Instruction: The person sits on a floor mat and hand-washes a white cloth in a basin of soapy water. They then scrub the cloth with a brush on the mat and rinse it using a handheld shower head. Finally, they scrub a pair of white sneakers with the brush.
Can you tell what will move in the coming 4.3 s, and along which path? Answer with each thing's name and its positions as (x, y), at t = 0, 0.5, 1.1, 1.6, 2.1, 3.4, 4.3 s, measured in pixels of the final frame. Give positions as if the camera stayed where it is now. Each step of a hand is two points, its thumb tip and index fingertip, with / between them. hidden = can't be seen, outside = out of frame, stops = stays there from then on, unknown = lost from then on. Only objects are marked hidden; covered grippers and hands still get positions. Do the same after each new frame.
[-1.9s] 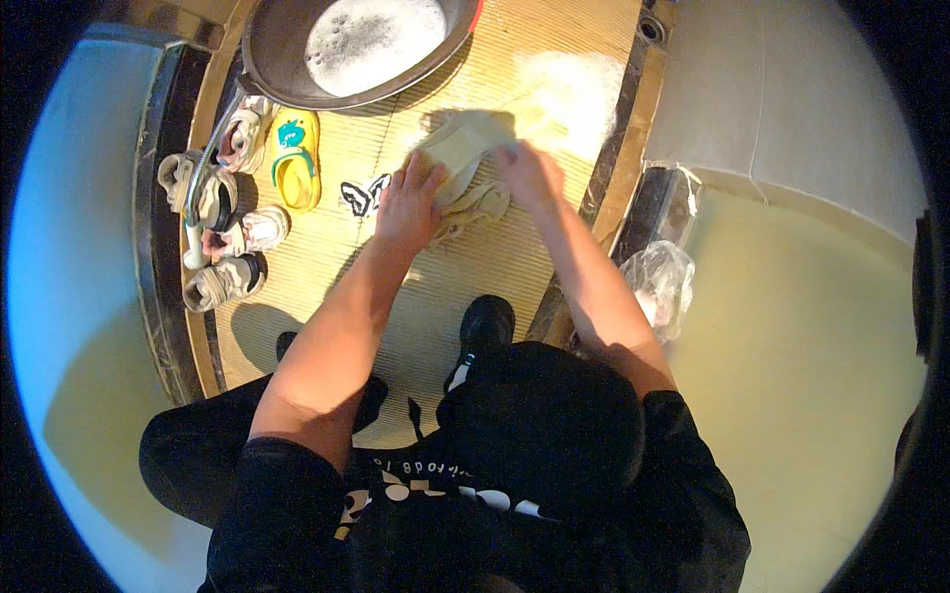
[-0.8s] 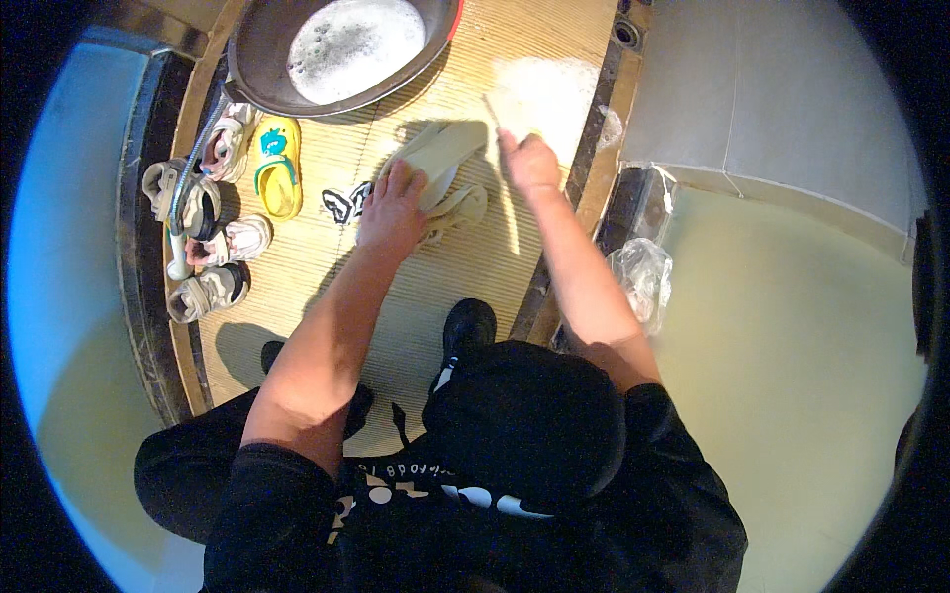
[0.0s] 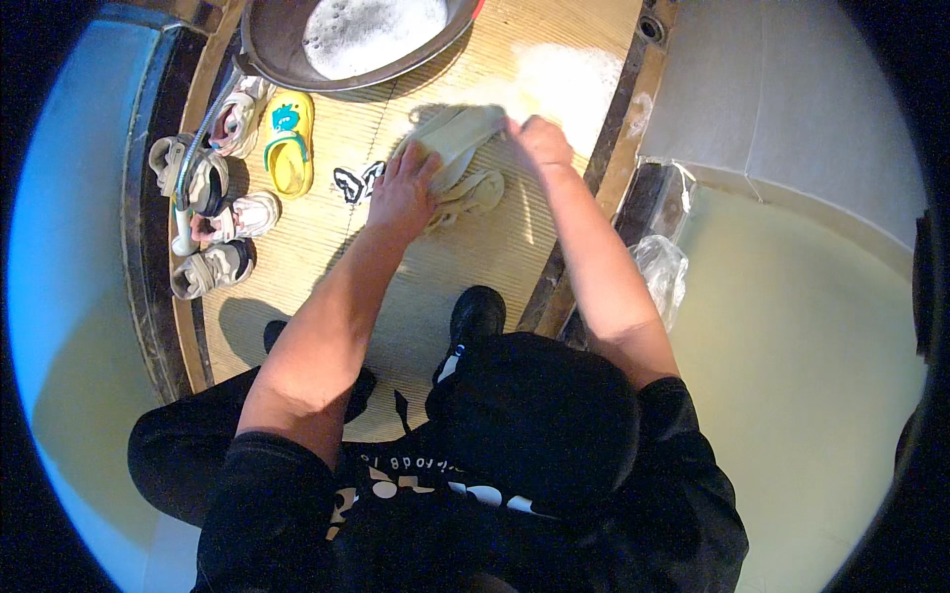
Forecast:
pale scrubbing brush: (499, 117) (546, 102) (483, 129) (439, 137) (467, 139) (546, 99) (512, 127)
right hand: (497, 127)/(519, 138) (534, 119)/(557, 139) (485, 134)/(514, 145) (465, 144)/(491, 150) (483, 150)/(506, 154) (536, 119)/(557, 138) (508, 140)/(531, 151)

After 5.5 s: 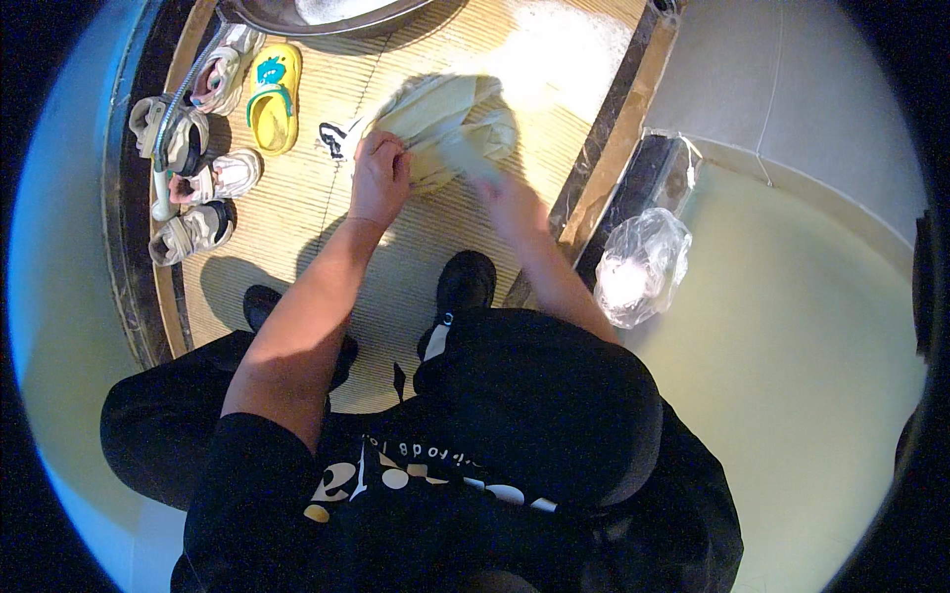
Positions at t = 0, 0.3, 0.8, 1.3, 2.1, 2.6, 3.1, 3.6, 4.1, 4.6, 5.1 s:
white cloth with black print: (433, 130) (438, 123) (440, 108) (424, 118) (401, 116) (435, 103) (421, 125) (416, 124) (430, 104) (415, 115) (415, 118)
pale scrubbing brush: (465, 157) (510, 132) (429, 138) (445, 142) (544, 114) (512, 131) (462, 112) (440, 99) (400, 133) (438, 121) (483, 86)
left hand: (408, 155)/(404, 153) (405, 134)/(402, 131) (403, 166)/(397, 129) (400, 177)/(399, 136) (464, 143)/(452, 123) (433, 130)/(431, 124) (389, 141)/(387, 142) stops
right hand: (477, 179)/(499, 184) (514, 153)/(524, 163) (447, 155)/(472, 159) (466, 155)/(486, 159) (545, 139)/(557, 159) (508, 152)/(519, 166) (461, 138)/(481, 148) (449, 123)/(475, 130) (425, 146)/(452, 147) (440, 135)/(468, 141) (477, 103)/(498, 110)

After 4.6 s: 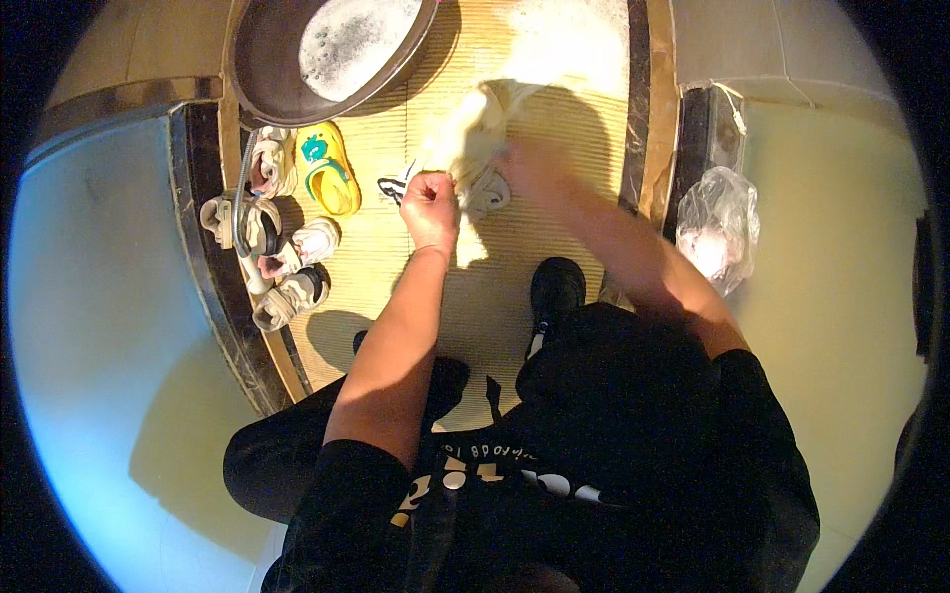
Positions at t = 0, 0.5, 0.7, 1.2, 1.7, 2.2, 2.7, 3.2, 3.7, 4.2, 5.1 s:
white cloth with black print: (460, 145) (461, 148) (459, 146) (468, 130) (464, 137) (472, 146) (467, 168) (463, 161) (467, 164) (445, 173) (441, 168)
pale scrubbing brush: (482, 145) (509, 99) (490, 139) (462, 163) (488, 135) (474, 69) (469, 102) (485, 109) (495, 91) (478, 111) (487, 132)
left hand: (447, 176)/(448, 182) (449, 176)/(443, 183) (446, 174)/(441, 184) (447, 174)/(443, 183) (449, 177)/(445, 185) (450, 155)/(441, 156) (439, 138)/(449, 141) (450, 151)/(458, 147) (454, 171)/(456, 171) (397, 167)/(408, 165) (406, 180)/(423, 170)
right hand: (487, 158)/(517, 154) (509, 118)/(534, 117) (496, 149)/(524, 143) (479, 174)/(510, 169) (493, 148)/(522, 148) (485, 108)/(501, 101) (470, 140)/(481, 140) (474, 145)/(477, 137) (487, 129)/(493, 127) (466, 154)/(473, 162) (474, 170)/(475, 181)

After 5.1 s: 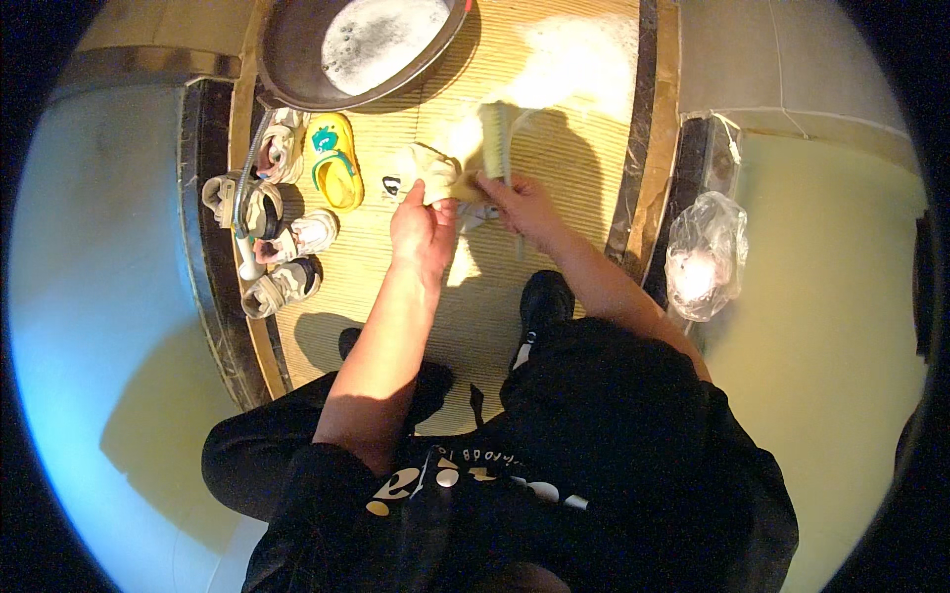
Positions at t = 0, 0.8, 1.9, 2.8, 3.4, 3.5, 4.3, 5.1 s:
white cloth with black print: (448, 170) (463, 169) (469, 163) (471, 168) (466, 158) (470, 145) (466, 163) (460, 158)
pale scrubbing brush: (496, 141) (489, 142) (518, 121) (486, 137) (469, 154) (456, 169) (503, 120) (542, 93)
left hand: (413, 179)/(430, 171) (445, 177)/(424, 148) (469, 213)/(450, 175) (458, 221)/(456, 183) (456, 222)/(457, 185) (460, 221)/(457, 184) (452, 214)/(450, 184) (394, 174)/(395, 171)
right hand: (480, 175)/(479, 187) (489, 165)/(509, 163) (526, 142)/(550, 144) (493, 151)/(511, 150) (486, 156)/(512, 160) (473, 173)/(498, 172) (522, 130)/(541, 133) (544, 120)/(569, 131)

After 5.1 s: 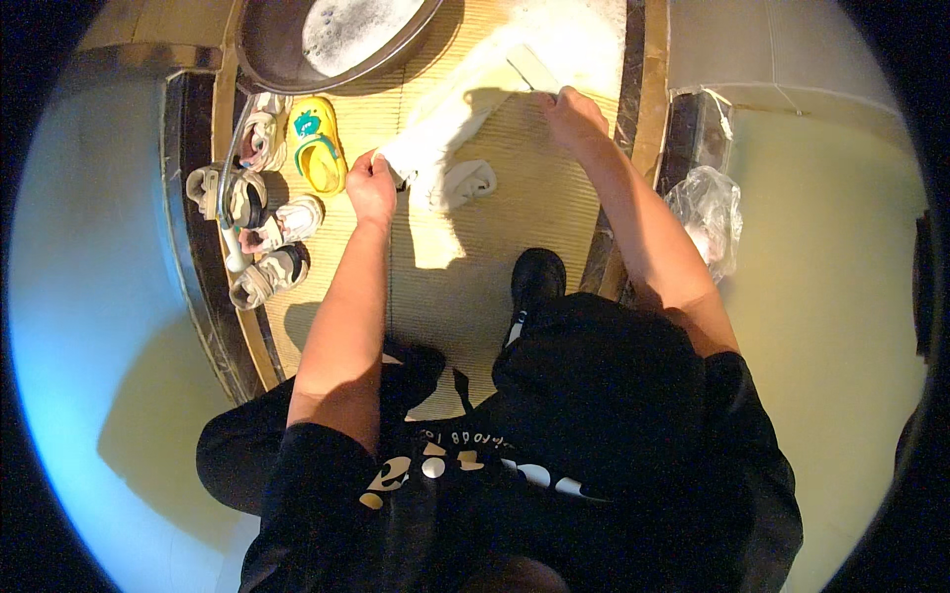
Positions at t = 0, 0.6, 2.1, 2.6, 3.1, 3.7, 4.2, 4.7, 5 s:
pale scrubbing brush: (531, 71) (553, 91) (530, 39) (475, 127) (508, 115) (519, 85) (507, 96) (484, 123) (528, 63)
left hand: (380, 155)/(381, 151) (472, 178)/(463, 168) (398, 150)/(403, 144) (426, 167)/(424, 164) (425, 169)/(419, 172) (433, 170)/(426, 166) (428, 171)/(420, 177) stops
right hand: (534, 98)/(559, 109) (544, 106)/(553, 127) (541, 80)/(549, 70) (484, 144)/(499, 132) (503, 128)/(526, 122) (518, 103)/(529, 102) (499, 112)/(525, 115) (491, 128)/(507, 121) (522, 88)/(543, 95)

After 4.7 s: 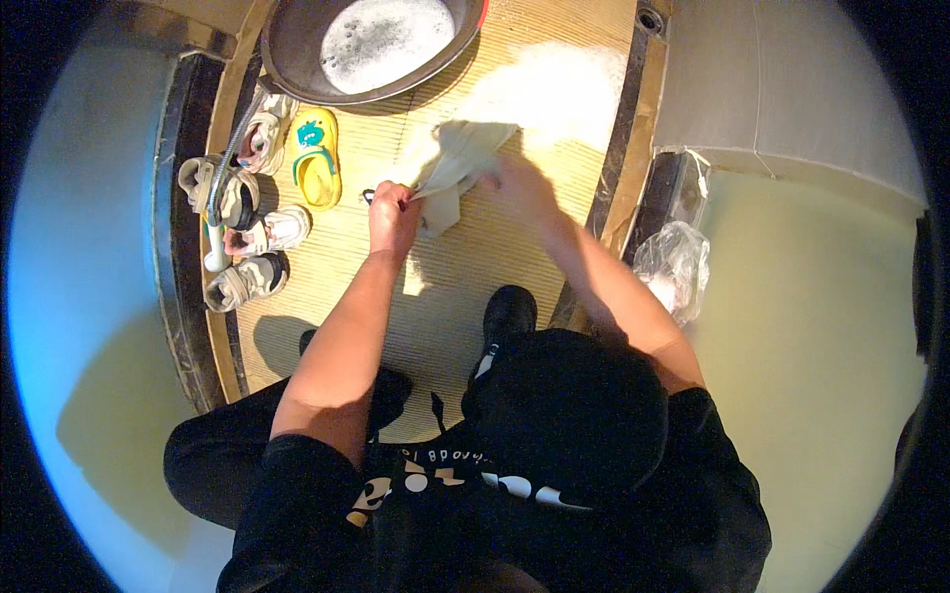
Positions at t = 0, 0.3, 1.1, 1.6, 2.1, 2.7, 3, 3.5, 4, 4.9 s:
pale scrubbing brush: (475, 160) (523, 107) (472, 145) (477, 129) (488, 124) (464, 150) (518, 110) (522, 128) (531, 128) (509, 154)
left hand: (415, 202)/(406, 207) (418, 199)/(411, 205) (416, 200)/(410, 205) (419, 200)/(412, 203) (417, 201)/(410, 203) (416, 201)/(410, 206) (418, 199)/(412, 205) (417, 202)/(410, 205) (421, 198)/(412, 203) (453, 211)/(457, 187)
right hand: (481, 166)/(496, 161) (514, 131)/(532, 139) (477, 163)/(501, 166) (477, 155)/(493, 159) (484, 136)/(507, 145) (465, 159)/(487, 163) (517, 139)/(535, 147) (517, 143)/(535, 148) (528, 137)/(546, 146) (522, 171)/(557, 163)

